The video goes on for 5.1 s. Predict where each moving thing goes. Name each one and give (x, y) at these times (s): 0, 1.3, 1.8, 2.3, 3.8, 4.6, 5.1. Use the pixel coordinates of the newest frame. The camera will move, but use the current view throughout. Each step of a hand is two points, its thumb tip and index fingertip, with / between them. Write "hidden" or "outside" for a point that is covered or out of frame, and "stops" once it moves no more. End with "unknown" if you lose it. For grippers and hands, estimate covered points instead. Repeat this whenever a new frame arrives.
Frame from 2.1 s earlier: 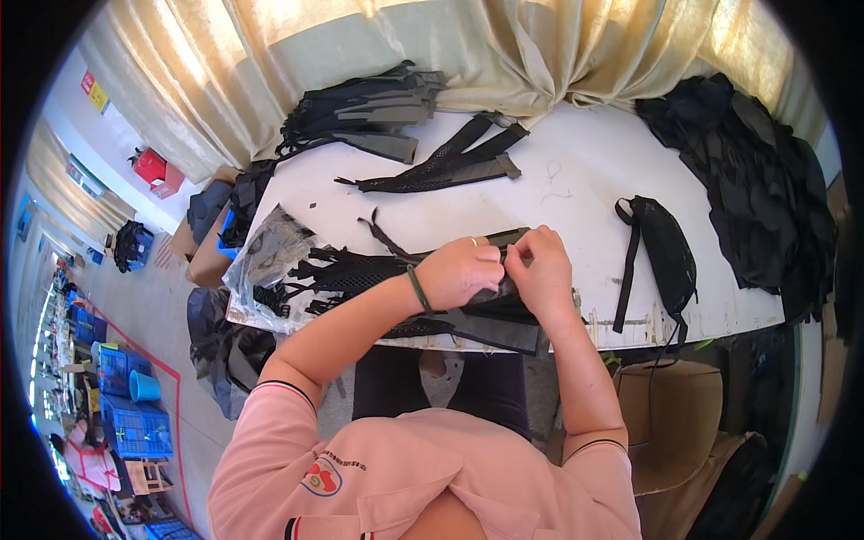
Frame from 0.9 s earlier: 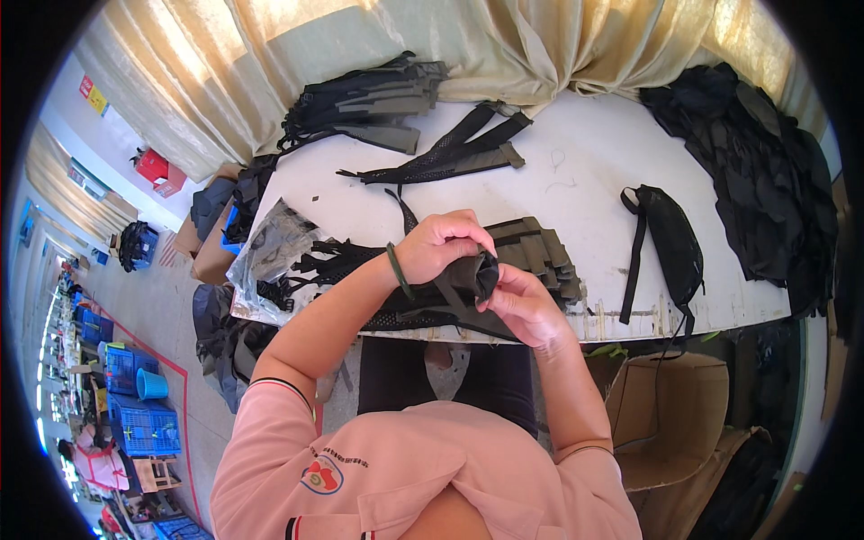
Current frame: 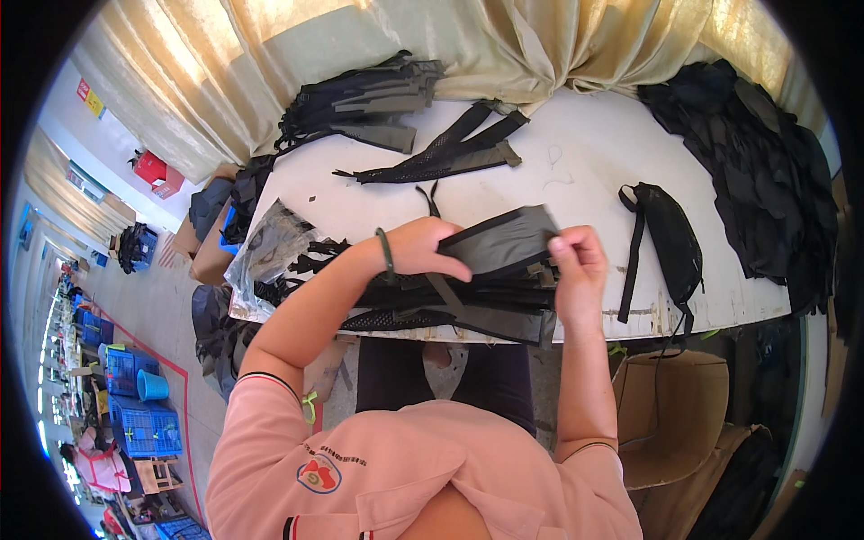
black and gray mesh strap: (479, 248) (445, 213) stops
black and gray mesh strap: (466, 147) (457, 172) (461, 264) (466, 284) (452, 293) (463, 235) (444, 230)
left hand: (471, 273)/(465, 254) (409, 177)/(416, 192) (448, 250)/(458, 216) (512, 263)/(508, 255) (488, 272)/(498, 267) (430, 208)/(420, 196) (412, 171)/(408, 168)
right hand: (555, 239)/(562, 247) (507, 228)/(479, 227) (503, 248)/(516, 231) (529, 265)/(538, 243) (511, 275)/(516, 276) (542, 253)/(551, 252) (570, 253)/(575, 247)

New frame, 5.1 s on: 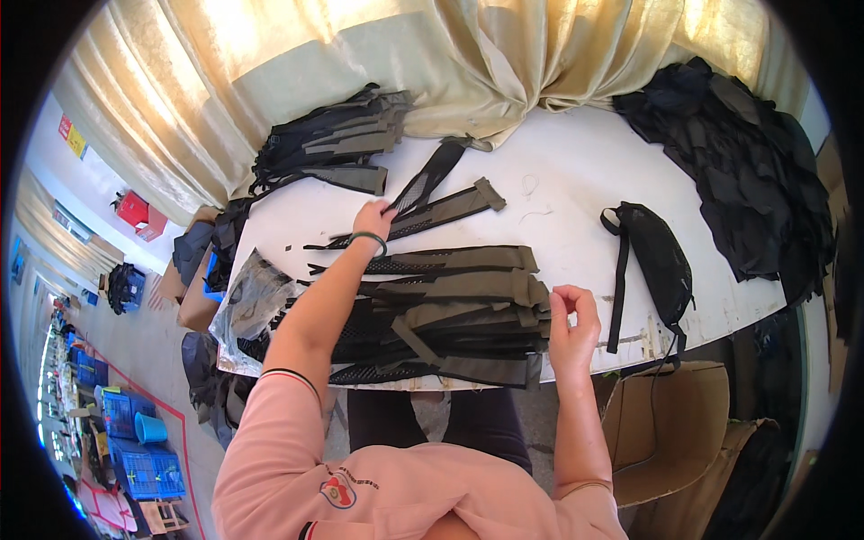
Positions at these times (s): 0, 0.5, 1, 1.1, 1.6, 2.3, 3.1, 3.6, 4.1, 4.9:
black and gray mesh strap: (421, 185) (444, 286) (436, 305) (443, 305) (437, 335) (443, 348) (437, 337) (458, 307) (456, 285) hidden
black and gray mesh strap: (425, 216) (425, 216) (425, 216) (425, 216) (425, 216) (425, 216) (425, 216) (425, 216) (425, 218) (434, 274)
left hand: (394, 213)/(390, 210) (348, 318)/(353, 312) (458, 285)/(465, 277) (463, 288)/(471, 282) (476, 333)/(461, 324) (463, 341)/(462, 333) (463, 318)/(460, 312) (401, 356)/(406, 328) (398, 248)/(394, 232) (392, 298)/(394, 275)
right hand: (557, 298)/(562, 291) (533, 246)/(505, 235) (447, 338)/(464, 297) (481, 329)/(507, 301) (491, 321)/(489, 308) (493, 326)/(483, 329) (487, 325)/(488, 316) (562, 284)/(554, 289) (568, 298)/(575, 295) (512, 274)/(462, 267)

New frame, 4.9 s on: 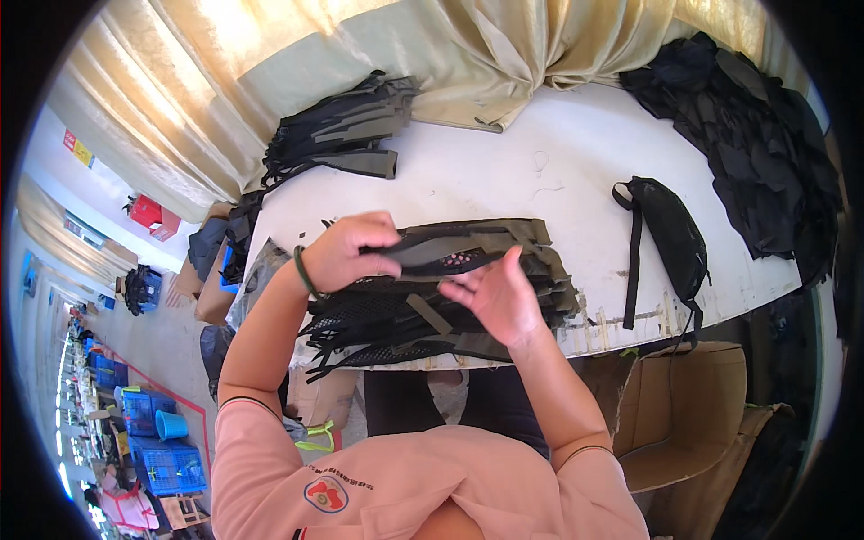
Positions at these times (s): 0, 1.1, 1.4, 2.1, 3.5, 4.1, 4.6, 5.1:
black and gray mesh strap: (439, 251) (467, 331) (480, 334) (448, 342) (436, 284) hidden hidden hidden
pile of black and gray mesh straps: (425, 300) (425, 300) (425, 300) (425, 300) (425, 285) (418, 249) (436, 252) (436, 252)
left hand: (397, 277)/(398, 255) (498, 314)/(483, 303) (498, 338)/(485, 330) (468, 309)/(481, 306) (436, 308)/(421, 269) (451, 259)/(439, 233) (396, 293)/(427, 288) (378, 325)/(377, 318)
right hand: (517, 247)/(467, 243) (505, 304)/(508, 300) (522, 289)/(529, 304) (495, 342)/(487, 335) (466, 300)/(465, 259) (493, 264)/(493, 238) (482, 342)/(474, 330) (433, 320)/(423, 289)

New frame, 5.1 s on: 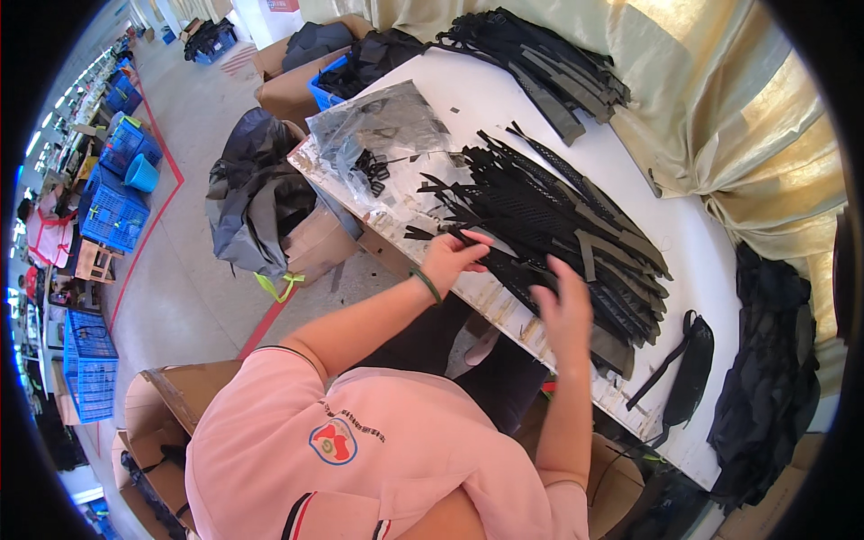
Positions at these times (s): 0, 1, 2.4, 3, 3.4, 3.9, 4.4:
black and gray mesh strap: (533, 294) (550, 325) (553, 340) (557, 342) (565, 344) (566, 355) (565, 362)
small black plastic buckle: hidden hidden hidden hidden (474, 244) (480, 251) (481, 260)
left hand: (485, 250)/(488, 244) (347, 97)/(348, 100) (437, 190)/(440, 177) (435, 184)/(436, 177) (468, 235)/(475, 224) (475, 252)/(470, 244) (477, 261)/(477, 249)
right hand: (540, 289)/(557, 261) (487, 276)/(488, 272) (474, 274)/(472, 267) (478, 266)/(477, 257) (491, 264)/(491, 250) (496, 261)/(498, 252) (488, 271)/(483, 271)

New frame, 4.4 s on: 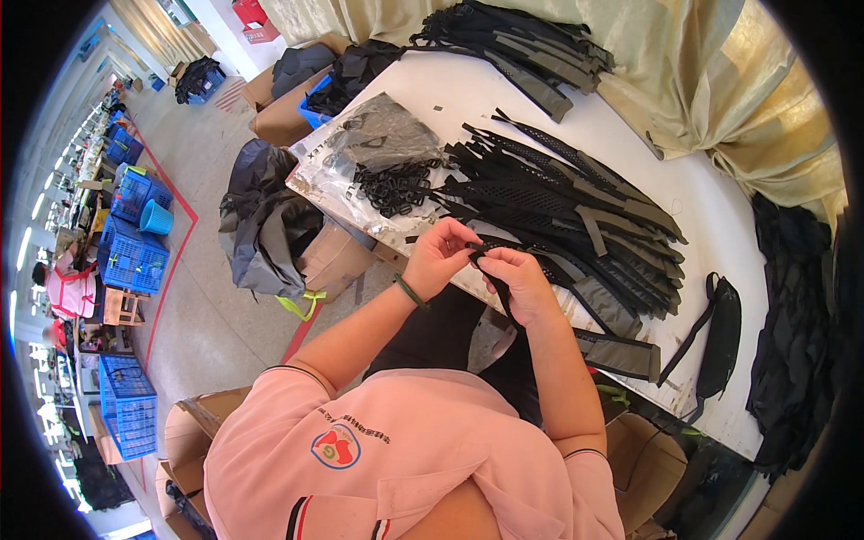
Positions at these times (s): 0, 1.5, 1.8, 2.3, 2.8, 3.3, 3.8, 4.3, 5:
black and gray mesh strap: (578, 343) (569, 322) (565, 320) (573, 332) (502, 364) stops
black and gray mesh strap: (574, 278) (574, 278) (574, 278) (574, 278) (555, 263) (553, 305) (536, 294) (570, 326) (587, 329)
small black plastic buckle: (477, 251) (493, 272) (495, 272) (494, 307) hidden hidden hidden hidden hidden
left hand: (474, 253)/(471, 241) (486, 267)/(484, 263) (488, 290)/(489, 272) (490, 322)/(494, 304) (439, 298)/(437, 284) (514, 248)/(526, 247) (476, 251)/(471, 249) (417, 204)/(413, 191) (442, 235)/(442, 227)
right hand: (484, 261)/(480, 261) (490, 286)/(506, 278) (492, 284)/(510, 280) (514, 275)/(512, 279) (566, 283)/(580, 259) (573, 291)/(578, 285) (571, 299)/(578, 278) (486, 269)/(483, 256) (492, 271)/(488, 256)

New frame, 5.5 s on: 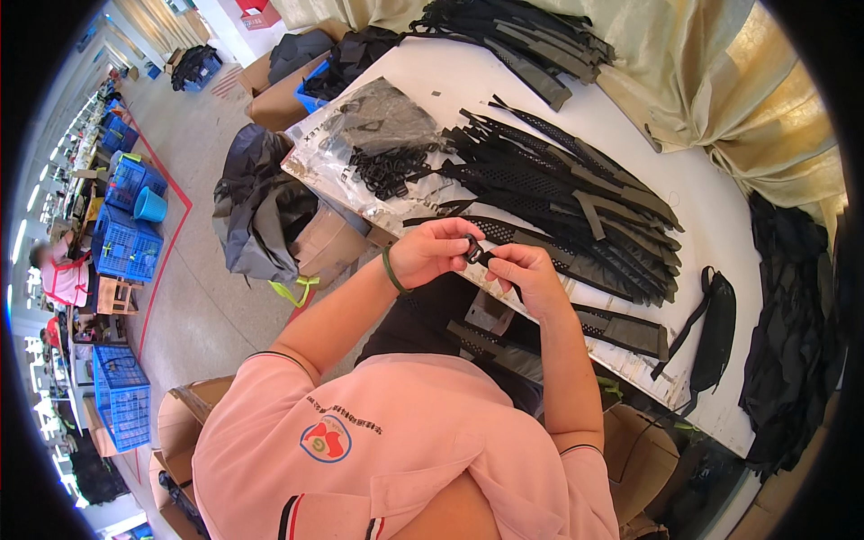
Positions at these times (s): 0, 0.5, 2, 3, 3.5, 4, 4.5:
black and gray mesh strap: (587, 321) (582, 320) (576, 304) (577, 304) (577, 320) (571, 322) (512, 358)
black and gray mesh strap: (540, 246) (540, 246) (540, 246) (540, 246) (540, 246) (540, 246) (524, 267)
small black plastic buckle: (474, 251) (480, 257) (502, 258) (505, 271) (481, 289) (475, 309) hidden
left hand: (463, 244)/(477, 236) (475, 250)/(491, 246) (497, 248)/(496, 247) (504, 298)/(511, 264) (478, 300)/(479, 284) (475, 325)/(474, 307) (404, 268)/(387, 243)
right hand: (494, 263)/(489, 260) (491, 266)/(487, 263) (499, 268)/(518, 260) (513, 264)/(529, 265) (516, 268)/(512, 271) (521, 257)/(517, 261) (560, 310)/(567, 297)

